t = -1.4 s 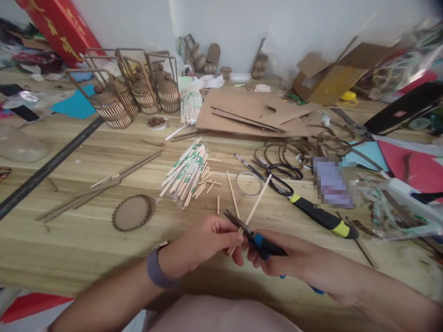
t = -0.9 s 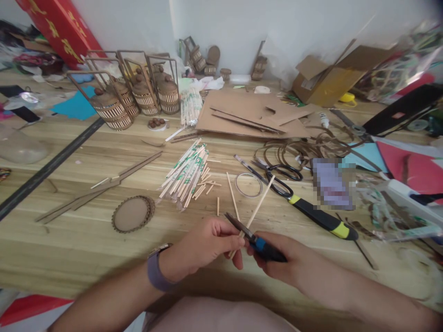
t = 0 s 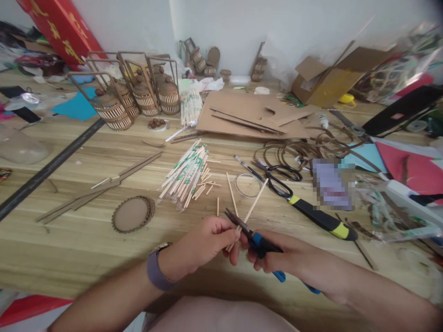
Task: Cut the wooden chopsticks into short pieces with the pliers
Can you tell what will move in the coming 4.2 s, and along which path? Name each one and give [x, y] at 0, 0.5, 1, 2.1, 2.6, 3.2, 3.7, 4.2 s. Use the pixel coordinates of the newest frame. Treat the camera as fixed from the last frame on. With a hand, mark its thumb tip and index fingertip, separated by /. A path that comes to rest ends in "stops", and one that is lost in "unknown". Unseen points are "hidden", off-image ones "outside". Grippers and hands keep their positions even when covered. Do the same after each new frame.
blue-handled pliers: [258, 241] [256, 241] [264, 232] [244, 209] [246, 219] [245, 221] [237, 219] [259, 226]
wooden chopstick: [253, 207] [255, 206] [240, 176] [265, 201] [252, 210] [247, 206] [233, 193] [235, 193]
bunch of short chopstick pieces: [234, 238] [236, 234] [225, 208] hidden hidden [229, 226] [228, 222] [226, 218]
left hand: [247, 231]/[245, 247] [248, 231]/[245, 248] [230, 207]/[231, 220] [229, 221]/[225, 234] [238, 213]/[236, 229] [244, 227]/[239, 241] [240, 216]/[237, 224] [240, 213]/[239, 226]
right hand: [263, 266]/[245, 254] [262, 267]/[252, 258] [259, 249]/[254, 245] [241, 214]/[243, 213] [241, 225]/[229, 203] [238, 225]/[228, 193] [226, 230]/[229, 198] [245, 237]/[240, 220]

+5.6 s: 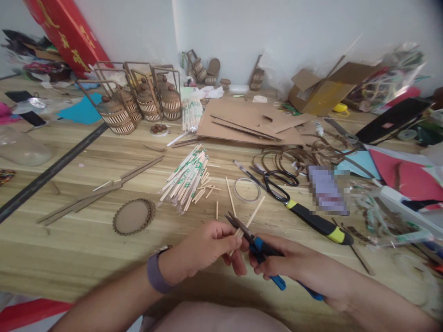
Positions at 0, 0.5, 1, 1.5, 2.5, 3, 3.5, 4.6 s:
blue-handled pliers: [258, 245] [257, 246] [257, 244] [256, 244] [247, 216] [241, 220] [261, 219] [235, 226]
wooden chopstick: [251, 219] [253, 219] [251, 217] [252, 217] [248, 214] [250, 217] [240, 226] [229, 204]
bunch of short chopstick pieces: [235, 241] [235, 242] [235, 236] [235, 235] hidden hidden [227, 218] [224, 214]
left hand: [247, 236]/[246, 253] [246, 237]/[247, 254] [248, 229]/[248, 250] [247, 230]/[245, 250] [231, 227]/[229, 239] [224, 229]/[220, 239] [233, 217]/[232, 233] [236, 221]/[234, 224]
right hand: [262, 271]/[248, 261] [257, 267]/[247, 259] [258, 268]/[246, 258] [257, 268]/[247, 259] [244, 219]/[240, 214] [242, 225]/[241, 223] [247, 220]/[245, 222] [226, 233]/[230, 201]

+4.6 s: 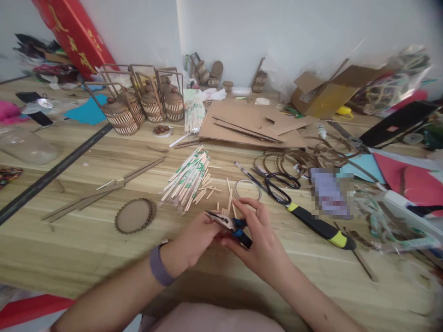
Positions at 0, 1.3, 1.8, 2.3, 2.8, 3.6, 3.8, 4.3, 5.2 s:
blue-handled pliers: [235, 228] [269, 248] [258, 245] [258, 246] [258, 247] [257, 244] [257, 244] [256, 242] [263, 234]
wooden chopstick: [230, 205] [241, 220] [246, 226] [247, 226] [249, 227] [248, 223] [248, 223] [248, 221] [229, 196]
bunch of short chopstick pieces: [224, 215] [233, 233] [235, 240] [235, 240] [236, 242] [235, 236] [235, 236] [234, 234] [220, 208]
left hand: [236, 222]/[234, 225] [244, 229]/[245, 240] [249, 236]/[247, 251] [249, 238]/[248, 253] [250, 240]/[251, 256] [248, 231]/[247, 251] [248, 232]/[247, 250] [247, 230]/[246, 248] [228, 209]/[231, 224]
right hand: [226, 235]/[231, 202] [263, 262]/[258, 261] [260, 267]/[253, 261] unknown

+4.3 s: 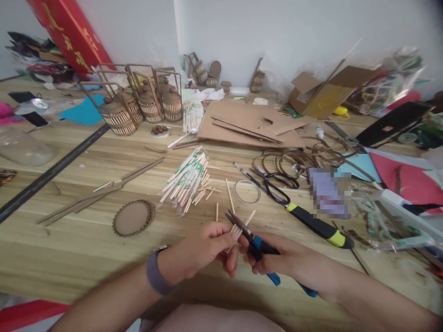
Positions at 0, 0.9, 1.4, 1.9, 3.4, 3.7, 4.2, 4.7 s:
blue-handled pliers: [256, 243] [263, 234] [246, 219] [245, 218] [239, 225] [246, 225] [242, 226] [259, 228]
wooden chopstick: [248, 222] [228, 197] [236, 224] [233, 223] [230, 223] [231, 223] [229, 221] hidden
bunch of short chopstick pieces: [234, 235] [219, 209] hidden hidden [225, 224] stops
left hand: [246, 231]/[246, 249] [228, 211]/[231, 225] [231, 231]/[233, 238] [232, 231]/[228, 244] [239, 219]/[237, 234] [241, 220]/[239, 236] [242, 224]/[241, 238] [239, 222]/[239, 236]
right hand: [257, 270]/[247, 255] [257, 242]/[252, 241] [243, 223]/[244, 221] [242, 220]/[244, 222] [224, 238]/[228, 211] [228, 243]/[228, 212] [227, 240]/[229, 216] [249, 236]/[242, 227]

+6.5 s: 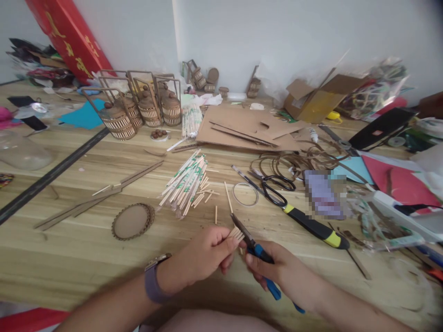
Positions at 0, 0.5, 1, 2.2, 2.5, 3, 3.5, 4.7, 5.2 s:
blue-handled pliers: [257, 251] [260, 228] [237, 218] [253, 212] [270, 201] [251, 220] [243, 226] [243, 218] [239, 220]
wooden chopstick: [229, 199] [229, 199] [229, 199] [235, 195] [220, 187] [218, 194] [222, 194] [198, 179] [221, 195]
bunch of short chopstick pieces: [237, 236] [229, 223] [198, 196] [200, 201] stops
short chopstick piece: [216, 215] [216, 215] [216, 215] [218, 214] [222, 218] [225, 225] [226, 227] [212, 208] [223, 224]
left hand: [241, 236]/[236, 256] [234, 223]/[231, 242] [196, 198]/[195, 194] [235, 225]/[234, 238] [227, 215]/[229, 222] [229, 217]/[228, 224] [234, 221]/[233, 230] [222, 209]/[221, 217] [234, 224]/[232, 225]
right hand: [239, 254]/[243, 267] [245, 234]/[254, 244] [237, 223]/[241, 227] [240, 213]/[243, 221] [256, 202]/[255, 204] [230, 234]/[236, 216] [226, 238]/[230, 221] [233, 235]/[230, 213] [225, 236]/[230, 209]

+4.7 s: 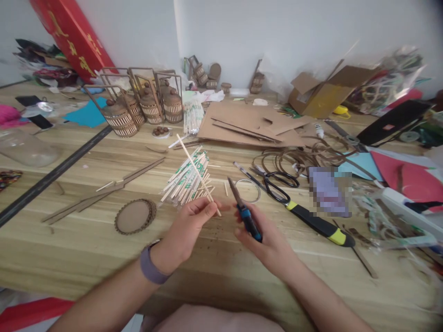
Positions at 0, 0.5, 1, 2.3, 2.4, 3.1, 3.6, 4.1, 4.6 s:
blue-handled pliers: [245, 214] [241, 216] [281, 255] [255, 253] stops
wooden chopstick: [199, 175] [222, 191] [235, 205] [248, 223] [248, 223] [249, 224] [252, 223] [248, 223] [253, 220]
short chopstick piece: [212, 203] [224, 219] [227, 236] [233, 251] [233, 251] [233, 252] [233, 251] [232, 245] [233, 243]
left hand: [223, 205]/[222, 213] [235, 220]/[233, 221] [239, 235]/[239, 236] [249, 255]/[247, 263] [249, 255]/[247, 263] [249, 254]/[244, 262] [249, 253]/[242, 261] [248, 242]/[246, 257] [249, 244]/[243, 257]
right hand: [234, 231]/[232, 209] [226, 232]/[232, 206] [281, 271]/[266, 256] [263, 276]/[248, 271] [262, 277]/[245, 268] [265, 287]/[249, 269] [261, 280]/[251, 272] [266, 280]/[245, 263] [270, 286]/[253, 271]

